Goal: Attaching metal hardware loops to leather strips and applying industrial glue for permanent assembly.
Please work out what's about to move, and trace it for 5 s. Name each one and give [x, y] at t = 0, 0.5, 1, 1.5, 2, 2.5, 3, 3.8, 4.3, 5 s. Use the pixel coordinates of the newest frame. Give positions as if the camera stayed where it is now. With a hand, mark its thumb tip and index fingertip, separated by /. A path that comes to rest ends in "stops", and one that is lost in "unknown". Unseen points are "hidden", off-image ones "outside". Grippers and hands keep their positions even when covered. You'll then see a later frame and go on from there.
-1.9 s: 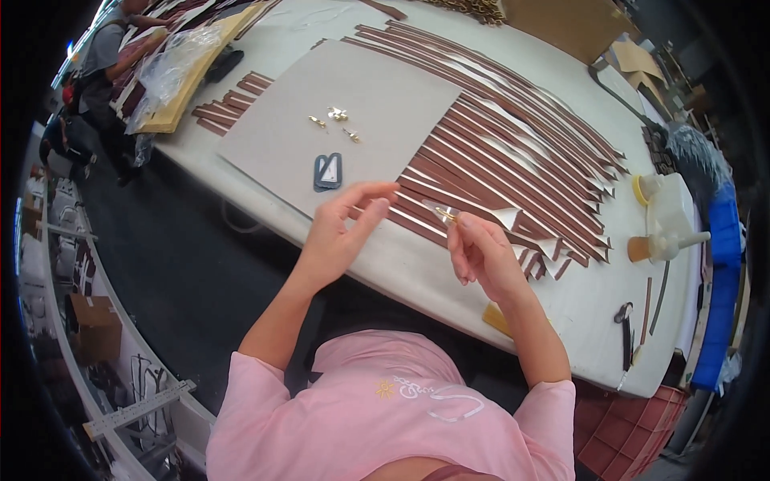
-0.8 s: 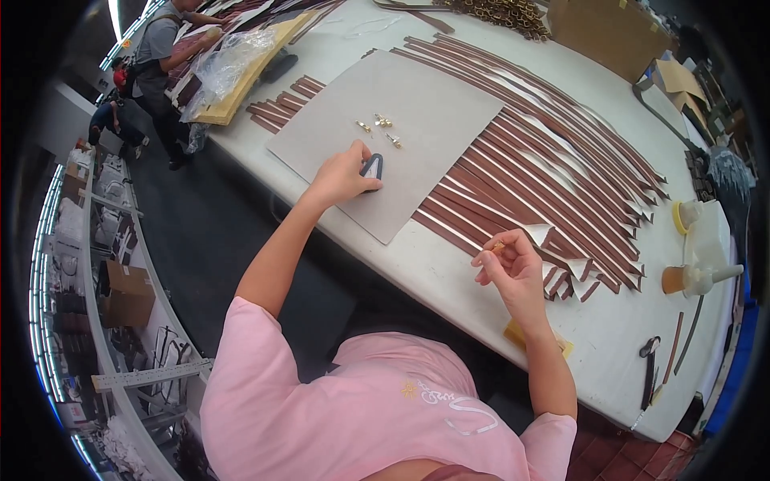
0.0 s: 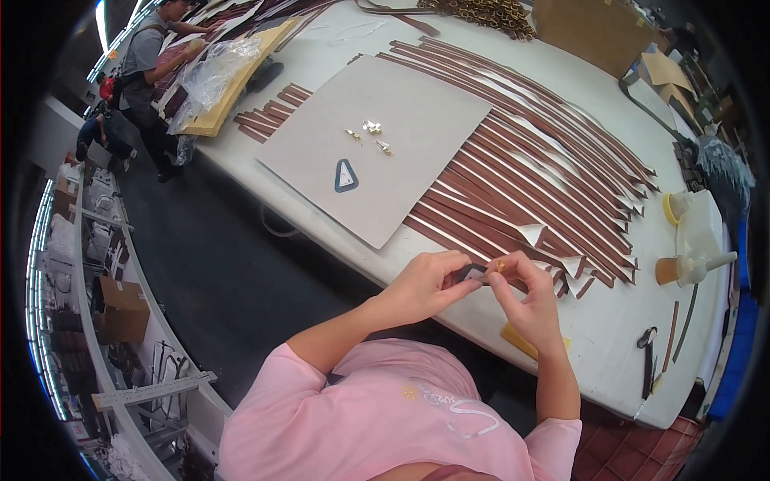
gold metal hardware clasp: [497, 268] [479, 284] [503, 289] [508, 287] [492, 284] [476, 291] [471, 288] [471, 288] [471, 287] [483, 286]
dark triangular leather tab: [470, 274] [458, 275] [456, 274] [464, 279] [466, 275] [468, 295] stops
left hand: [474, 292]/[464, 284] [466, 279]/[472, 277] [463, 279]/[468, 277] [468, 286]/[472, 282] [458, 278]/[464, 271] [468, 290]/[470, 286] [464, 287]/[462, 286] [462, 283]/[462, 284] stops
right hand: [493, 277]/[494, 272] [473, 294]/[475, 293] [492, 298]/[491, 292] [503, 295]/[500, 280] [492, 294]/[489, 274] [481, 299]/[492, 282] [479, 293]/[476, 297] [479, 291]/[478, 297] [479, 291]/[479, 297] [491, 289]/[487, 296]

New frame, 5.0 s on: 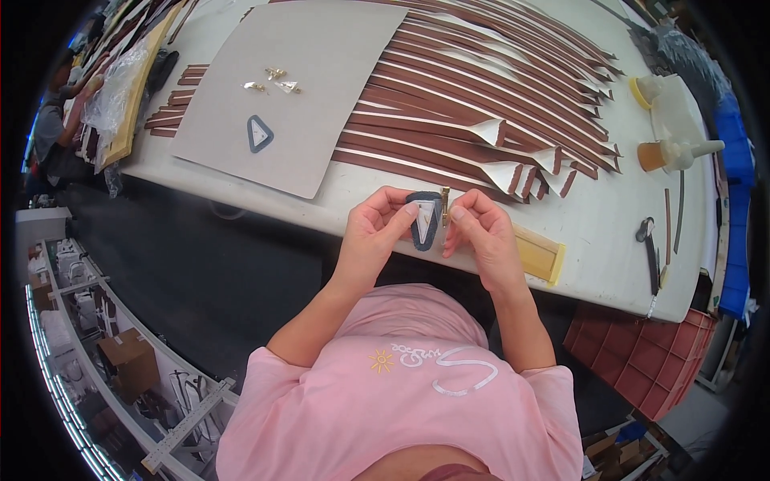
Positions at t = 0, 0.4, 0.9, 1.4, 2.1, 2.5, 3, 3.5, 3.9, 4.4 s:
gold metal hardware clasp: [445, 206] [435, 209] [433, 203] stops
right hand: [455, 207]/[454, 216] [445, 212]/[444, 217] [444, 208]/[443, 211] [441, 207]/[443, 211] [440, 212]/[442, 212] [443, 211]/[444, 213] [442, 206]/[443, 211] stops

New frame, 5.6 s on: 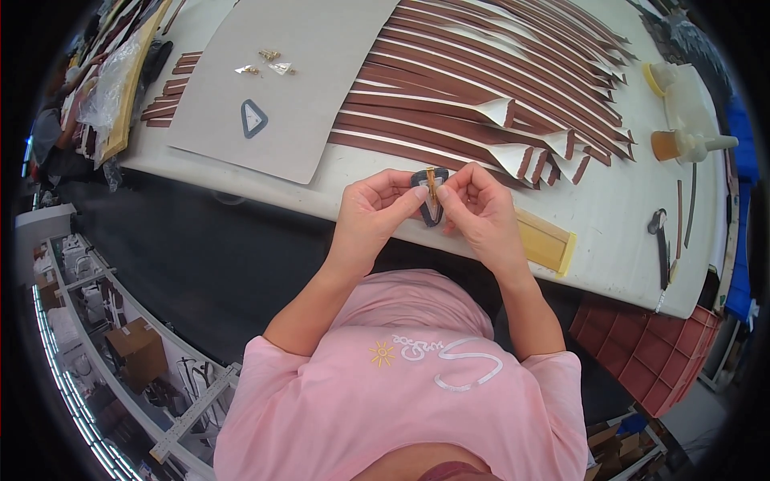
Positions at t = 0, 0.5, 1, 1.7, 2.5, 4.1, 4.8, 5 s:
gold metal hardware clasp: [432, 186] [427, 186] [427, 186] [435, 184] [435, 185] [440, 181] [449, 195] [450, 190]
right hand: [440, 189]/[446, 196] [439, 188]/[444, 195] [446, 182]/[448, 175] [448, 181]/[450, 182] [446, 183]/[448, 184] [458, 187]/[464, 172] [454, 172]/[460, 173] [455, 168]/[463, 170]

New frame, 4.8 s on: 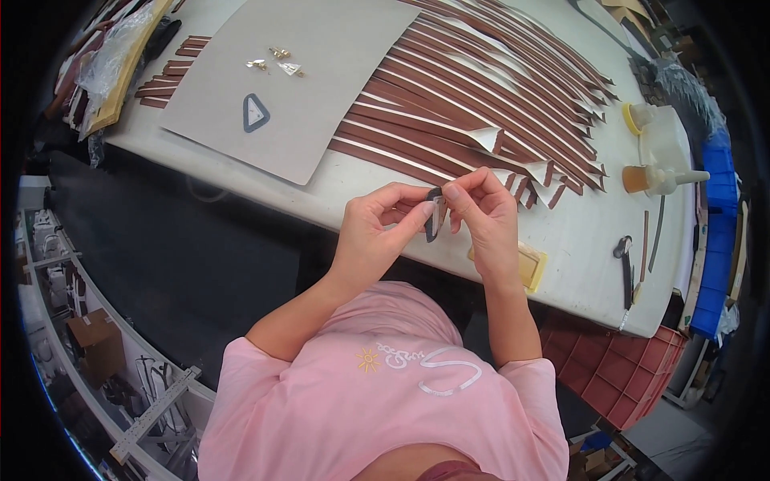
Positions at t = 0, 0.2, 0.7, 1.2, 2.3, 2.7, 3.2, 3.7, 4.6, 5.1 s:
gold metal hardware clasp: [440, 209] [442, 205] [461, 202] [450, 203] [443, 192] [433, 198] [429, 199] stops
left hand: [428, 210]/[433, 200] [425, 201]/[433, 196] [416, 198]/[420, 188] [426, 217]/[431, 207] [419, 209]/[426, 204] [421, 208]/[415, 175] [415, 196]/[423, 192] stops
right hand: [448, 188]/[452, 190] [449, 185]/[455, 188] [474, 176]/[464, 185] [464, 186]/[468, 187] [449, 200]/[448, 202] [440, 206]/[440, 206] stops

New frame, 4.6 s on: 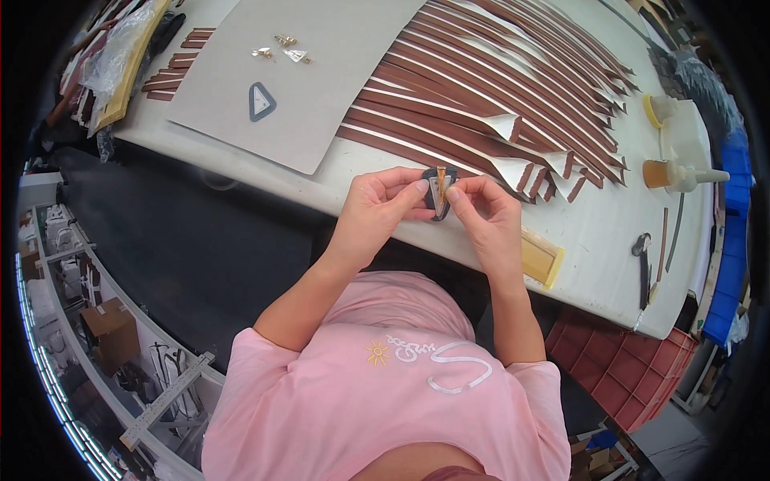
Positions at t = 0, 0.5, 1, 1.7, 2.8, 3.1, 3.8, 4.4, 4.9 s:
left hand: [425, 184]/[437, 176] [426, 184]/[438, 178] [430, 186]/[437, 178] [431, 188]/[437, 179] [424, 190]/[427, 184] [424, 193]/[426, 185] [429, 191]/[434, 182] [431, 190]/[442, 177] [442, 195]/[446, 180]

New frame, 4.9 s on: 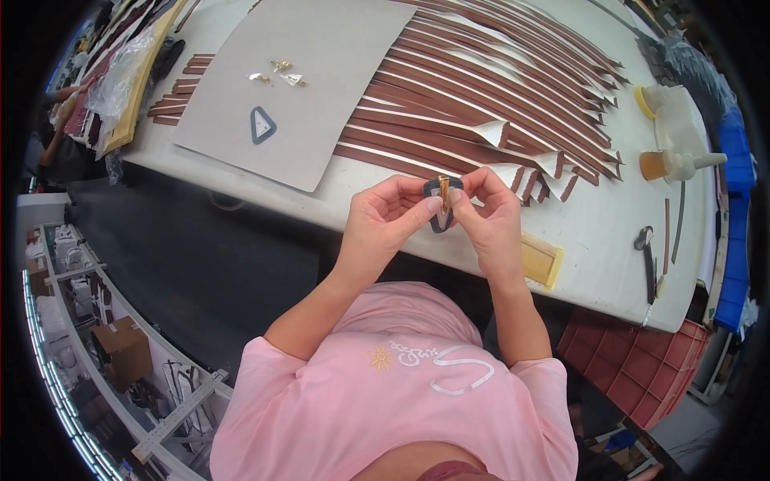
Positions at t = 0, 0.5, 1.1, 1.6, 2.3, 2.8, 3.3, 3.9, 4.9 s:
gold metal hardware clasp: [444, 195] [440, 208] [432, 285] [436, 232] [432, 202] [442, 194] [439, 190] [436, 186] [434, 196]
dark triangular leather tab: [443, 202] [438, 208] [442, 248] [440, 220] [431, 212] [440, 203] [439, 201] [436, 198] [434, 206]
left hand: [434, 204]/[438, 189] [422, 217]/[429, 201] [429, 253]/[406, 240] [420, 226]/[434, 215] [424, 203]/[424, 195] [429, 192]/[434, 189] [430, 187]/[431, 189] [430, 199]/[431, 186] [426, 197]/[428, 193]
right hand: [450, 191]/[455, 193] [443, 220]/[451, 207] [452, 260]/[449, 267] [448, 235]/[454, 220] [440, 199]/[448, 202] [448, 192]/[459, 195] [449, 183]/[444, 179] [450, 189]/[453, 191] [453, 191]/[444, 188]

